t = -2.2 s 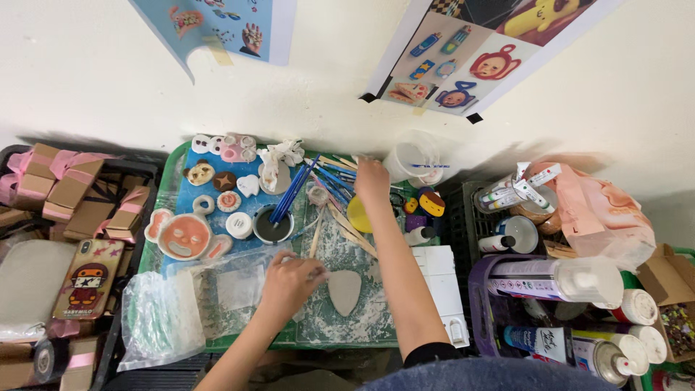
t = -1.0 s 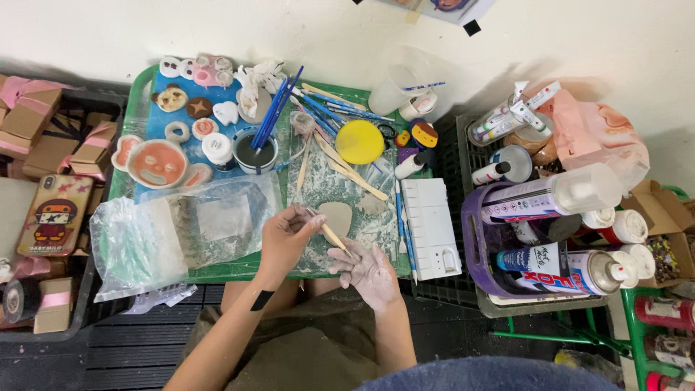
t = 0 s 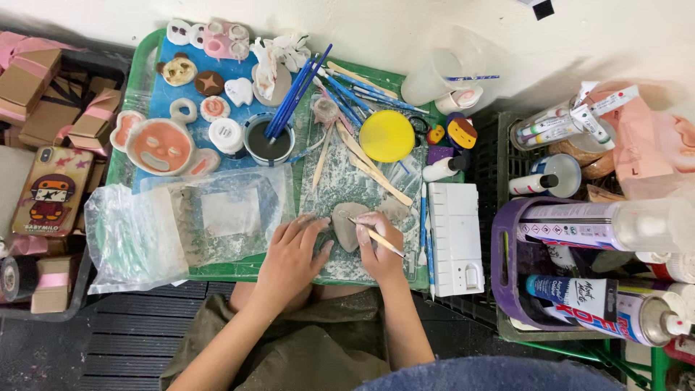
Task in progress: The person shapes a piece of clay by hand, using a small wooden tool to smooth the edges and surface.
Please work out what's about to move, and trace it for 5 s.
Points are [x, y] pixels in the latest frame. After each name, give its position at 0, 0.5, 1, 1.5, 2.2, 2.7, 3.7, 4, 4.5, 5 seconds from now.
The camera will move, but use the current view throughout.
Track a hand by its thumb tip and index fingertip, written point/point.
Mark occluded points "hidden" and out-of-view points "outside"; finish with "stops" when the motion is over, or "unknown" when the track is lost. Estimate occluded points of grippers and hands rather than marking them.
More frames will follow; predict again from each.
wooden-handled clay loop tool with wire ends: [378, 237] [370, 246] [388, 241] [382, 254] [382, 249] [381, 229] [384, 262] [382, 239] [404, 246] [412, 257]
left hand: [328, 245]/[322, 219] [317, 240]/[325, 220] [318, 241]/[326, 222] [321, 243]/[328, 225] [325, 247]/[330, 231] [326, 246]/[330, 231] [326, 246]/[330, 231] [327, 246]/[331, 233] [327, 245]/[331, 231] [329, 248]/[330, 213]
right hand: [360, 226]/[360, 223] [350, 226]/[352, 224] [365, 225]/[363, 227] [362, 241]/[363, 243] [362, 236]/[361, 235] [362, 214]/[361, 211] [363, 244]/[363, 243] [360, 222]/[357, 219] [382, 232]/[380, 230] [392, 243]/[385, 242]

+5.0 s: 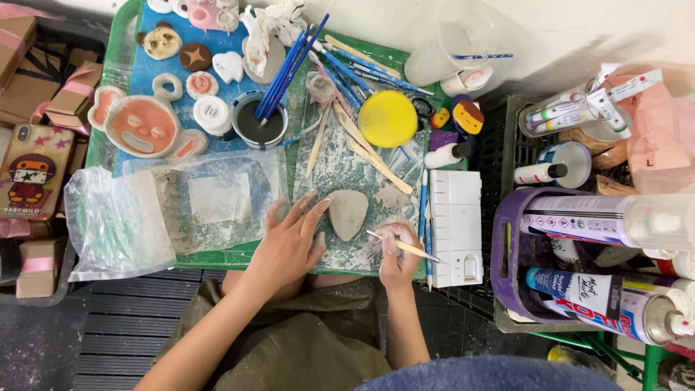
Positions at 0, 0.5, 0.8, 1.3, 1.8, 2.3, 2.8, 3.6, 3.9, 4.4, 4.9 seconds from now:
wooden-handled clay loop tool with wire ends: [408, 248] [409, 243] [413, 241] [417, 243] [446, 256] [444, 258] [434, 255] [374, 246] [401, 245] [376, 255] [386, 234]
left hand: [321, 237]/[322, 200] [329, 267]/[332, 236] [345, 285]/[353, 257] [356, 248]/[363, 222] [365, 206]/[365, 201] [393, 217]/[390, 183] [362, 187]/[362, 182] [307, 214]/[308, 192] stops
right hand: [388, 232]/[380, 232] [388, 228]/[382, 227] [392, 227]/[387, 226] [401, 235]/[395, 232] [441, 243]/[434, 242] [440, 242]/[431, 239] [425, 239]/[424, 234] [354, 228]/[354, 224] [373, 229]/[369, 231] [356, 233]/[356, 229] [369, 222]/[367, 217]

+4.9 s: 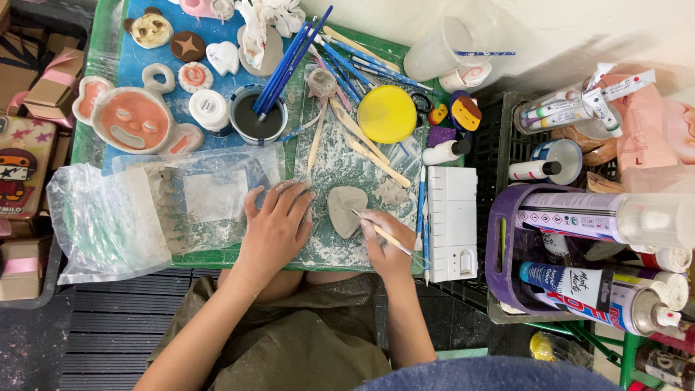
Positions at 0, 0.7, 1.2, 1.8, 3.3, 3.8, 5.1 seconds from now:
wooden-handled clay loop tool with wire ends: [384, 235] [384, 264] [422, 233] [424, 236] [375, 269] [370, 257] [386, 245]
right hand: [367, 224]/[365, 218] [365, 247]/[366, 244] [404, 214]/[406, 209] [408, 219]/[408, 213] [362, 254]/[359, 247] [358, 235]/[356, 230] [372, 230]/[367, 219]

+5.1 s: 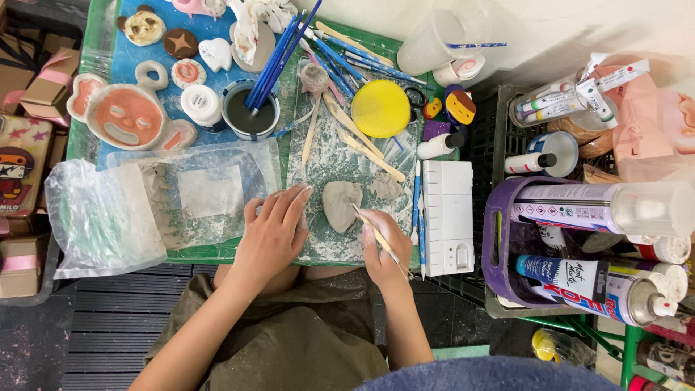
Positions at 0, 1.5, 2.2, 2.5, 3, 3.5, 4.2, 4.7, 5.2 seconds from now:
wooden-handled clay loop tool with wire ends: [381, 240] [400, 249] [432, 241] [404, 235] [408, 236] [417, 244] [457, 247] [408, 241] [381, 212]
left hand: [301, 218]/[305, 188] [300, 220]/[304, 189] [301, 219]/[305, 189] [320, 214]/[324, 193] [347, 200]/[354, 190] [386, 188]/[395, 176] [382, 162]/[381, 165] [386, 184]/[400, 168] [353, 167]/[360, 154]
right hand: [367, 224]/[362, 214] [379, 228]/[374, 223] [418, 222]/[413, 215] [396, 214]/[401, 210] [402, 228]/[404, 218] [413, 235]/[414, 222] [466, 249]/[453, 238] [406, 235]/[403, 224] [363, 209]/[361, 199]

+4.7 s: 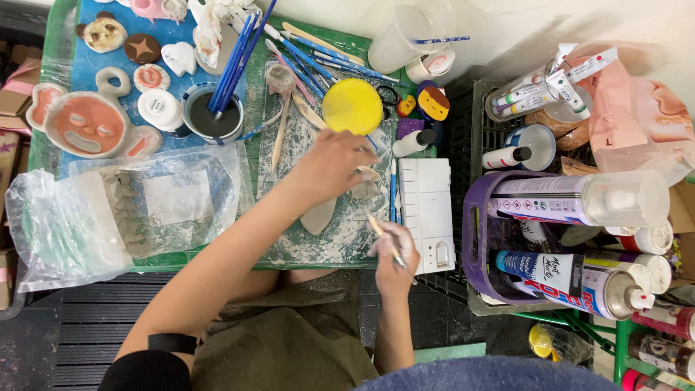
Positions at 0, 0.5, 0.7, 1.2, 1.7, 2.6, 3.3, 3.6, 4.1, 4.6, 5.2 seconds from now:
wooden-handled clay loop tool with wire ends: [386, 240] [356, 211] [364, 208] [375, 227] [375, 223] [379, 237] [397, 259] [405, 255] [403, 254] [357, 224] [353, 201]
left hand: [360, 182]/[373, 166] [320, 166]/[327, 153] [295, 169]/[302, 154] [300, 169]/[311, 155] [313, 160]/[320, 145] [354, 192]/[374, 179] [355, 211]/[375, 193] [362, 209]/[361, 204] [350, 191]/[374, 171] [283, 224]/[293, 201] [279, 219]/[282, 193]
right hand: [383, 234]/[380, 223] [337, 209]/[336, 199] [349, 206]/[345, 198] [362, 222]/[361, 216] [359, 218]/[358, 211] [373, 221]/[379, 220] [386, 249]/[389, 239] [409, 244]/[397, 241] [402, 242]/[394, 239] [348, 222]/[342, 219] [344, 207]/[341, 207]

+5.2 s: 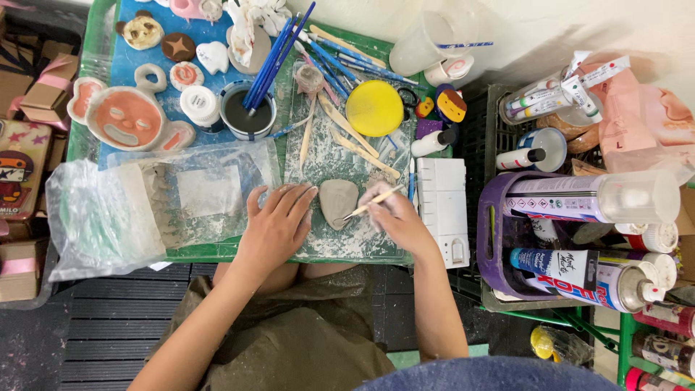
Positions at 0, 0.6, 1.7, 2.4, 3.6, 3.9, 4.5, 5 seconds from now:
wooden-handled clay loop tool with wire ends: [377, 200] [363, 190] [376, 166] [365, 177] [386, 172] [361, 193] [390, 194] [427, 228]
left hand: [307, 216]/[311, 190] [307, 215]/[310, 189] [307, 216]/[309, 190] [307, 215]/[310, 190] [307, 215]/[308, 189] [307, 215]/[308, 189] [327, 236]/[332, 217] [345, 268]/[353, 263]
right hand: [368, 206]/[365, 206] [358, 196]/[357, 198] [369, 168]/[366, 170] [358, 186]/[357, 188] [376, 176]/[372, 178] [354, 201]/[353, 201] [388, 194]/[384, 198] [428, 226]/[423, 225]

